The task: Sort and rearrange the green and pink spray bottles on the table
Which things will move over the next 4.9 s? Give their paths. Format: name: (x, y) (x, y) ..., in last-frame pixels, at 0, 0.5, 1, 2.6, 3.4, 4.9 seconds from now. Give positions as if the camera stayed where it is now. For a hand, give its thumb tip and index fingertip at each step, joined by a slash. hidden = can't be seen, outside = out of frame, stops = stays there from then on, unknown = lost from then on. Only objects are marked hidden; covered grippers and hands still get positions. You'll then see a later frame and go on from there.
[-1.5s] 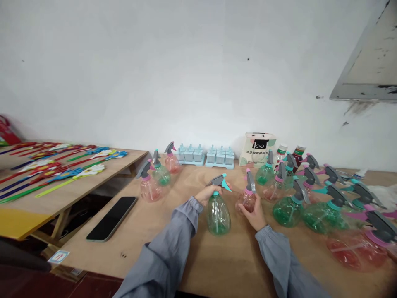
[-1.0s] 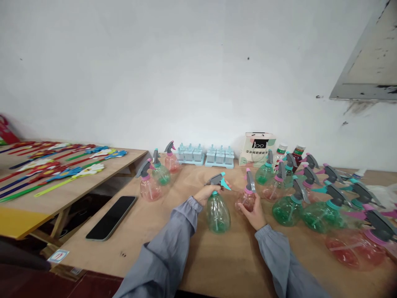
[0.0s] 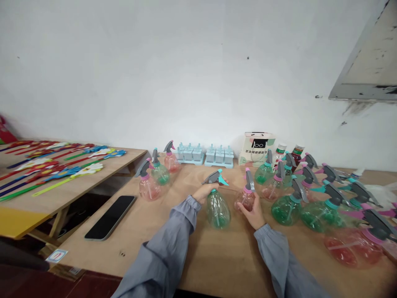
green spray bottle: (217, 207) (167, 209) (132, 209) (134, 202) stops
pink spray bottle: (247, 197) (247, 197) (247, 196) (216, 213) (208, 217) (213, 215)
green spray bottle: (287, 207) (287, 207) (287, 207) (287, 207) (255, 206) (255, 208)
left hand: (219, 189)/(225, 183) (176, 186)/(173, 180) (133, 189)/(120, 188) (220, 190)/(222, 183) (214, 192)/(223, 184) (217, 191)/(226, 186)

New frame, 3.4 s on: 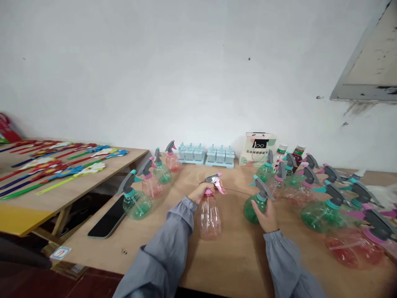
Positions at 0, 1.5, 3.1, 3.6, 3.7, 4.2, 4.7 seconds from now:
pink spray bottle: (210, 215) (214, 214) (186, 170) (188, 162) stops
green spray bottle: (256, 206) (256, 208) (256, 208) (255, 208) (255, 208) (222, 208) (213, 215)
left hand: (215, 191)/(224, 184) (219, 191)/(227, 186) (193, 171)/(182, 166) unknown
right hand: (253, 201)/(258, 195) (253, 202)/(259, 195) (253, 203)/(257, 196) (251, 205)/(256, 197) (251, 205)/(256, 197) (225, 216)/(227, 197) (274, 187)/(298, 185)

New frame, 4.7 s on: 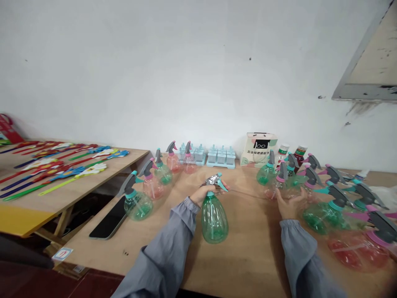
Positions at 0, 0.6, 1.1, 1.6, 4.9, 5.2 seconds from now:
green spray bottle: (214, 217) (217, 216) (217, 214) (217, 214) (183, 169) (183, 169)
pink spray bottle: (276, 185) (274, 188) (261, 192) (261, 192) (215, 206) (209, 212)
left hand: (219, 190)/(224, 187) (218, 191)/(224, 189) (218, 189)/(222, 188) (218, 189)/(222, 187) (218, 189)/(216, 178) (213, 188)/(218, 179)
right hand: (276, 188)/(300, 185) (263, 192)/(281, 186) (252, 198)/(268, 189) (252, 199)/(268, 189) (252, 185)/(264, 179) (260, 167)/(276, 165)

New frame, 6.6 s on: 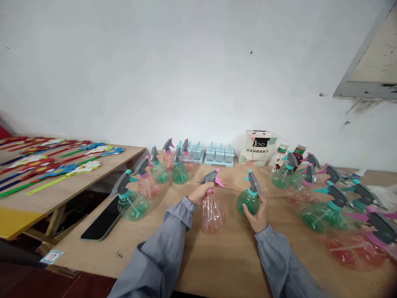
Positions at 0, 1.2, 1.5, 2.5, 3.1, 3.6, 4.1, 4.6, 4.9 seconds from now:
pink spray bottle: hidden hidden (185, 194) (171, 187) stops
green spray bottle: (249, 200) (249, 200) (249, 201) (249, 201) (229, 210) (222, 212) (213, 216) (210, 216) (212, 220)
pink spray bottle: (358, 248) (358, 248) (358, 248) (358, 248) (358, 248) (306, 224) (274, 209) (252, 199) (252, 200)
right hand: (244, 204)/(257, 194) (244, 204)/(257, 194) (244, 204)/(257, 194) (244, 203)/(257, 193) (231, 217)/(236, 200) unknown

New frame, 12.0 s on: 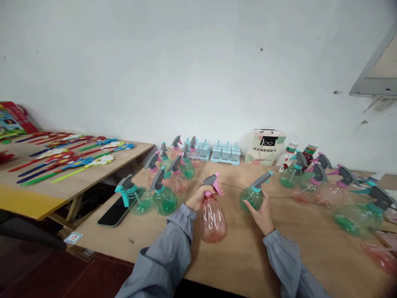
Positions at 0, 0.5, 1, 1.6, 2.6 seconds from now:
pink spray bottle: (212, 217) (214, 217) (216, 217) (217, 220) (214, 197)
left hand: (214, 193)/(219, 188) (215, 193)/(221, 189) (215, 193)/(221, 189) (218, 194)/(225, 188) (223, 190)/(214, 174)

